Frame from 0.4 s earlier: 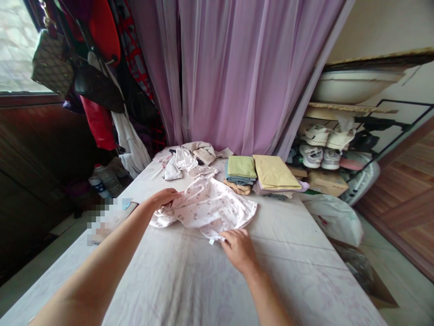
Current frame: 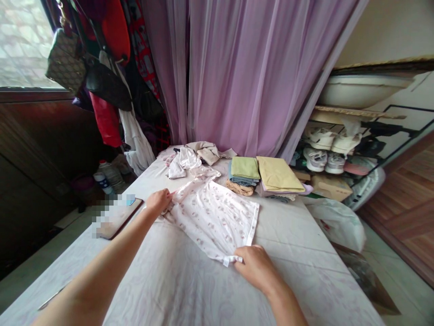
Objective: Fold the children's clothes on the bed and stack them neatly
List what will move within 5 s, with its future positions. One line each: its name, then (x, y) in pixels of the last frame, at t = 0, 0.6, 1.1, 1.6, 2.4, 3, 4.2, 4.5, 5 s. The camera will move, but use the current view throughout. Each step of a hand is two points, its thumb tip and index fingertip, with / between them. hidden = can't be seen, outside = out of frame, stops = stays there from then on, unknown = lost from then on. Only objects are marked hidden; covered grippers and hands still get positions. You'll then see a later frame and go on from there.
left hand: (172, 195)/(169, 197) (181, 185)/(178, 191) (193, 179)/(191, 177) (187, 180)/(187, 176) (203, 172)/(202, 169) (213, 214)/(213, 202) (218, 268)/(223, 250) (212, 263)/(223, 247) (209, 252)/(215, 252)
right hand: (240, 261)/(237, 269) (257, 203)/(259, 202) (259, 204)/(258, 205) (263, 206)/(261, 205) (263, 207)/(261, 207) (264, 205)/(261, 200) (239, 264)/(230, 259) (238, 266)/(229, 266) (239, 270)/(232, 274)

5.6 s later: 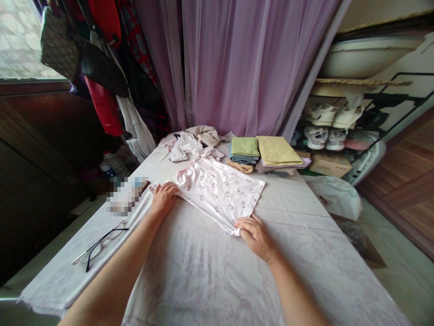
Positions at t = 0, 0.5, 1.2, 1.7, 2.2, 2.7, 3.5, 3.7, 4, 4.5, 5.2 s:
pale pink printed child's shirt: (217, 189) (215, 188) (219, 189) (220, 190) (218, 190) (218, 194) (218, 198) (218, 198) (214, 195) (213, 192) (211, 191)
left hand: (174, 194)/(180, 192) (167, 195)/(170, 189) (178, 168)/(174, 153) (179, 185)/(177, 183) (172, 168)/(174, 170) (174, 177)/(169, 180) (198, 162)/(193, 162) (196, 161)/(193, 162) (189, 159)/(186, 160) (183, 171)/(177, 177) (178, 178)/(172, 179)
right hand: (241, 228)/(235, 233) (243, 223)/(237, 228) (242, 223)/(237, 227) (244, 222)/(237, 226) (244, 223)/(239, 228) (254, 223)/(245, 221) (257, 183)/(257, 184) (258, 180)/(257, 180) (252, 172)/(252, 172) (251, 189)/(257, 184) (251, 175)/(256, 172)

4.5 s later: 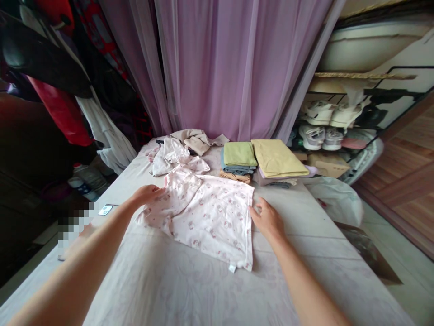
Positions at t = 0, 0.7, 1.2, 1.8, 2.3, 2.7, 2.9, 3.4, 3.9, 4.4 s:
left hand: (166, 188)/(159, 195) (159, 200)/(153, 201) (155, 209)/(148, 198) (164, 216)/(166, 203) (195, 231)/(194, 212) stops
right hand: (250, 206)/(256, 197) (249, 188)/(254, 184) (247, 249)/(240, 248) (258, 204)/(256, 203) (253, 187)/(255, 186) (253, 201)/(254, 199) (256, 209)/(249, 207) (249, 215)/(248, 213) (256, 215)/(252, 217) (258, 215)/(254, 214)

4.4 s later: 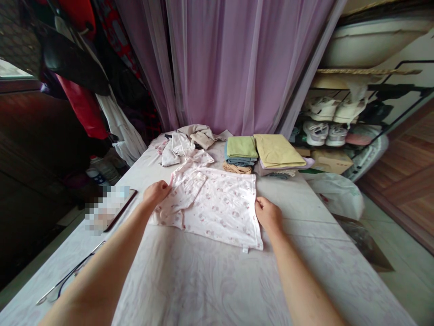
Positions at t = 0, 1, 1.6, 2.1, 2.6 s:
left hand: (170, 187)/(166, 191) (176, 172)/(172, 177) (177, 169)/(175, 172) stops
right hand: (256, 202)/(253, 202) (254, 189)/(253, 191) (252, 185)/(253, 185) (256, 183)/(255, 184) (255, 179)/(254, 182)

